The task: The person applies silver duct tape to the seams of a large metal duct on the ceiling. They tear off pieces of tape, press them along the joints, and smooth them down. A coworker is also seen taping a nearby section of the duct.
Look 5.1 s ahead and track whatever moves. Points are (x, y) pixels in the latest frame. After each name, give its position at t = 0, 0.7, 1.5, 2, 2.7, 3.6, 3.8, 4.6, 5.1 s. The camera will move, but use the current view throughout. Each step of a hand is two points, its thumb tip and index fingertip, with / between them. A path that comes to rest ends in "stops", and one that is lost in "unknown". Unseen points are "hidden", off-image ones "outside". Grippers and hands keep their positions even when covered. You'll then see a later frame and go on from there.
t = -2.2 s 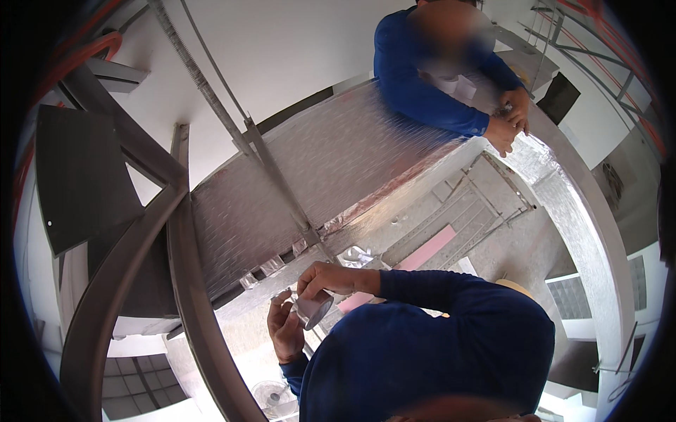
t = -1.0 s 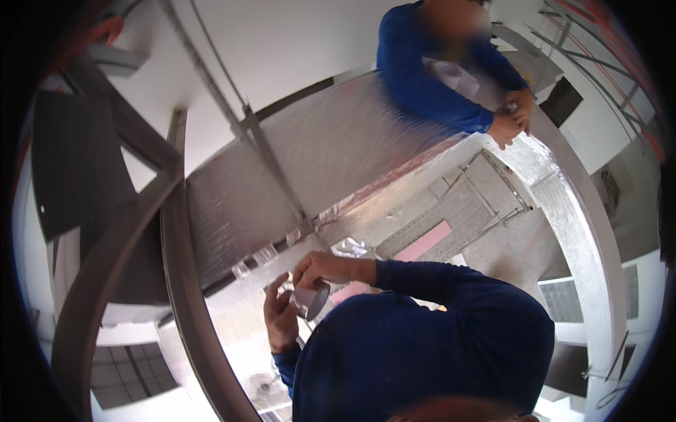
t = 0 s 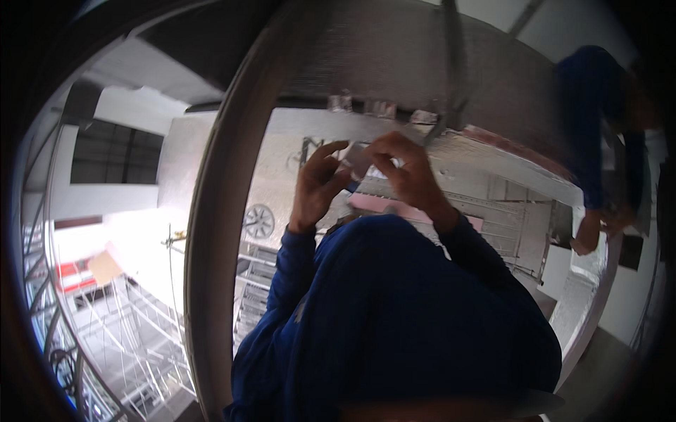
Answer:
roll of silver foil tape: (356, 167) (347, 177) (350, 176) (353, 181) (349, 185) (344, 192) (337, 190) (304, 170) (312, 143)
piece of silver foil tape: hidden hidden hidden hidden hidden hidden hidden (294, 138) (299, 103)
left hand: (346, 176)/(343, 146) (340, 181)/(346, 159) (344, 175)/(349, 156) (343, 170)/(349, 151) (339, 171)/(347, 158) (329, 169)/(336, 152) (322, 167)/(328, 150) (289, 148)/(287, 137) (290, 141)/(288, 130)
right hand: (371, 161)/(367, 155) (364, 167)/(358, 165) (366, 163)/(364, 160) (361, 179)/(352, 158) (361, 164)/(358, 152) (347, 159)/(345, 150) (336, 152)/(339, 147) (287, 125)/(295, 122) (296, 89)/(307, 87)

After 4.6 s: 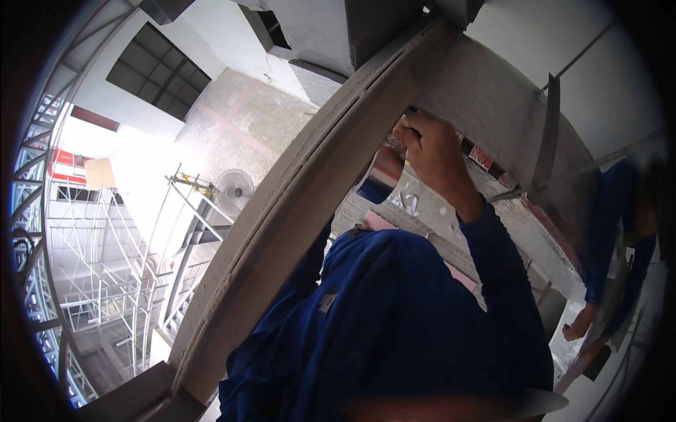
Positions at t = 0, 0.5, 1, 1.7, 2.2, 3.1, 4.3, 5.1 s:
roll of silver foil tape: (380, 176) (388, 154) (388, 151) (381, 154) (379, 151) (376, 155) (376, 157) (379, 161)
piece of silver foil tape: (396, 145) (412, 116) (412, 113) (408, 116) (408, 113) (409, 116) (404, 117) (404, 123)
left hand: (367, 148)/(370, 138) (369, 142)/(372, 132) (370, 143)/(373, 132) (372, 142)/(374, 129) (372, 143)/(374, 129) (370, 151)/(372, 135) (367, 152)/(369, 134) (380, 155)/(384, 142)
right hand: (397, 129)/(403, 130) (416, 103)/(424, 106) (419, 90)/(426, 92) (416, 97)/(431, 98) (410, 100)/(429, 95) (419, 100)/(420, 95) (416, 118)/(417, 105) (420, 135)/(418, 103)

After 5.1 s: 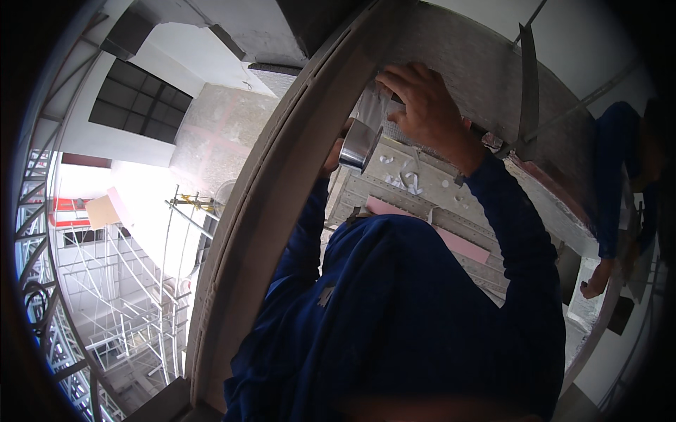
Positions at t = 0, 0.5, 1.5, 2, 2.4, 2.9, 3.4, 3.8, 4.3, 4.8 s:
roll of silver foil tape: (358, 146) (361, 146) (367, 144) (369, 142) (366, 155) (357, 173) (344, 175) (337, 175) stops
left hand: (358, 139)/(360, 125) (360, 134)/(362, 123) (360, 139)/(363, 131) (364, 134)/(366, 128) (369, 149)/(369, 140) (356, 162)/(355, 155) (343, 170)/(339, 161) (341, 172)/(336, 160) (338, 168)/(330, 154) (334, 171)/(328, 157)
right hand: (392, 111)/(382, 78) (371, 98)/(381, 81) (370, 96)/(374, 81) (370, 96)/(376, 85) (371, 95)/(378, 82) (388, 96)/(390, 76) (391, 119)/(384, 130) (379, 108)/(375, 115) (383, 106)/(374, 116) (385, 106)/(375, 115)

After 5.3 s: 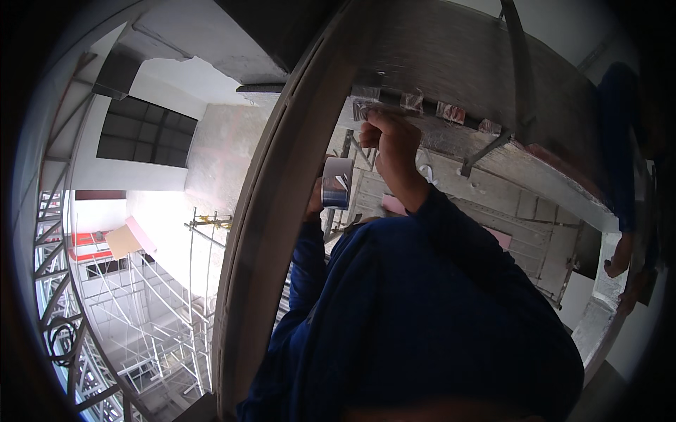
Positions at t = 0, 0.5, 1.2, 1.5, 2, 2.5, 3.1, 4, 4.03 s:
roll of silver foil tape: (337, 184) (330, 189) (326, 191) (323, 190) (341, 184) (343, 181) (346, 180) (354, 179) (354, 179)
left hand: (334, 178)/(329, 166) (328, 182)/(324, 171) (323, 181)/(320, 171) (324, 177)/(326, 169) (345, 174)/(343, 165) (346, 170)/(347, 160) (355, 172)/(349, 159) (361, 174)/(353, 160) (361, 174)/(353, 160)
right hand: (374, 113)/(369, 123) (370, 130)/(368, 142) (375, 124)/(366, 135) (414, 161)/(407, 166) (466, 176)/(464, 184) (459, 174)/(464, 185) (458, 180)/(468, 187) (458, 173)/(460, 190) (458, 173)/(460, 190)

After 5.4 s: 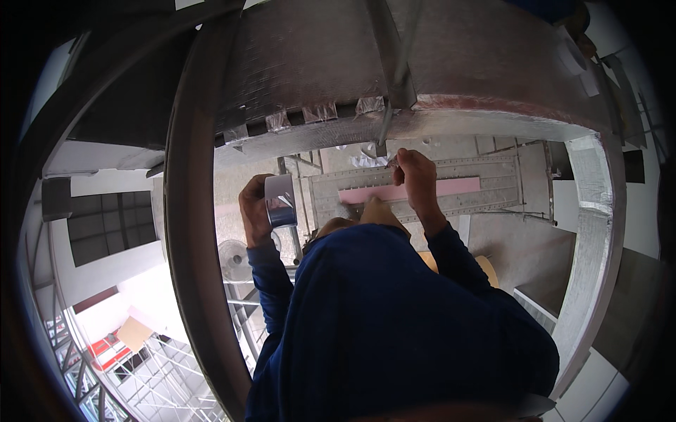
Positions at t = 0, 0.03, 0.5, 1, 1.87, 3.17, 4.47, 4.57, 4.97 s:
roll of silver foil tape: (280, 200) (280, 200) (288, 197) (267, 209) (256, 212) (257, 210) (282, 203) (294, 199) (334, 198)
left hand: (279, 192)/(279, 181) (280, 191)/(280, 180) (295, 189)/(289, 177) (270, 203)/(263, 188) (257, 203)/(251, 191) (255, 195)/(254, 187) (282, 190)/(279, 179) (290, 186)/(288, 176) (323, 184)/(323, 179)
right hand: (397, 154)/(394, 163) (398, 154)/(395, 163) (400, 163)/(396, 154) (353, 170)/(350, 167) (250, 143)/(247, 148) (391, 156)/(397, 163) (379, 166)/(378, 158) (366, 177)/(363, 165) (339, 189)/(323, 169)

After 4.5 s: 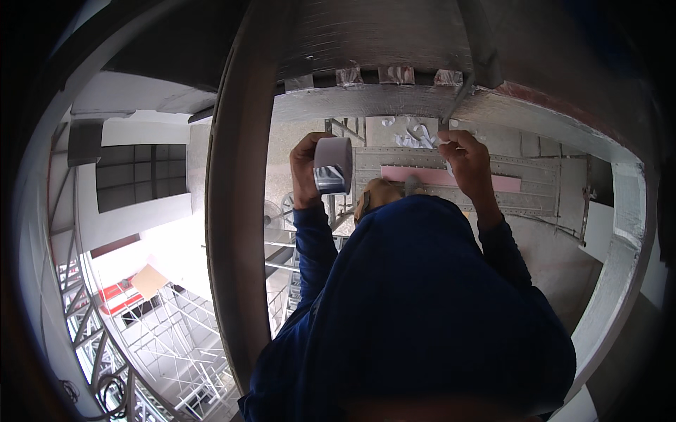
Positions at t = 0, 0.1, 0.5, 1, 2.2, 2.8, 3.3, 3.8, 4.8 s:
roll of silver foil tape: (333, 166) (346, 164) (389, 169) (405, 180) (401, 160) (392, 161) (371, 171) (387, 177) (392, 182)
left hand: (335, 153)/(333, 141) (344, 149)/(343, 139) (379, 153)/(379, 148) (366, 149)/(371, 124) (382, 153)/(374, 120) (256, 96)/(233, 105) (207, 106)/(190, 116) (315, 94)/(297, 91) (301, 94)/(274, 89)
right hand: (438, 145)/(438, 136) (424, 153)/(422, 141) (397, 161)/(384, 136) (412, 156)/(404, 146) (411, 135)/(399, 123) (406, 138)/(393, 128) (378, 146)/(363, 139) (394, 157)/(384, 145) (399, 161)/(388, 154)

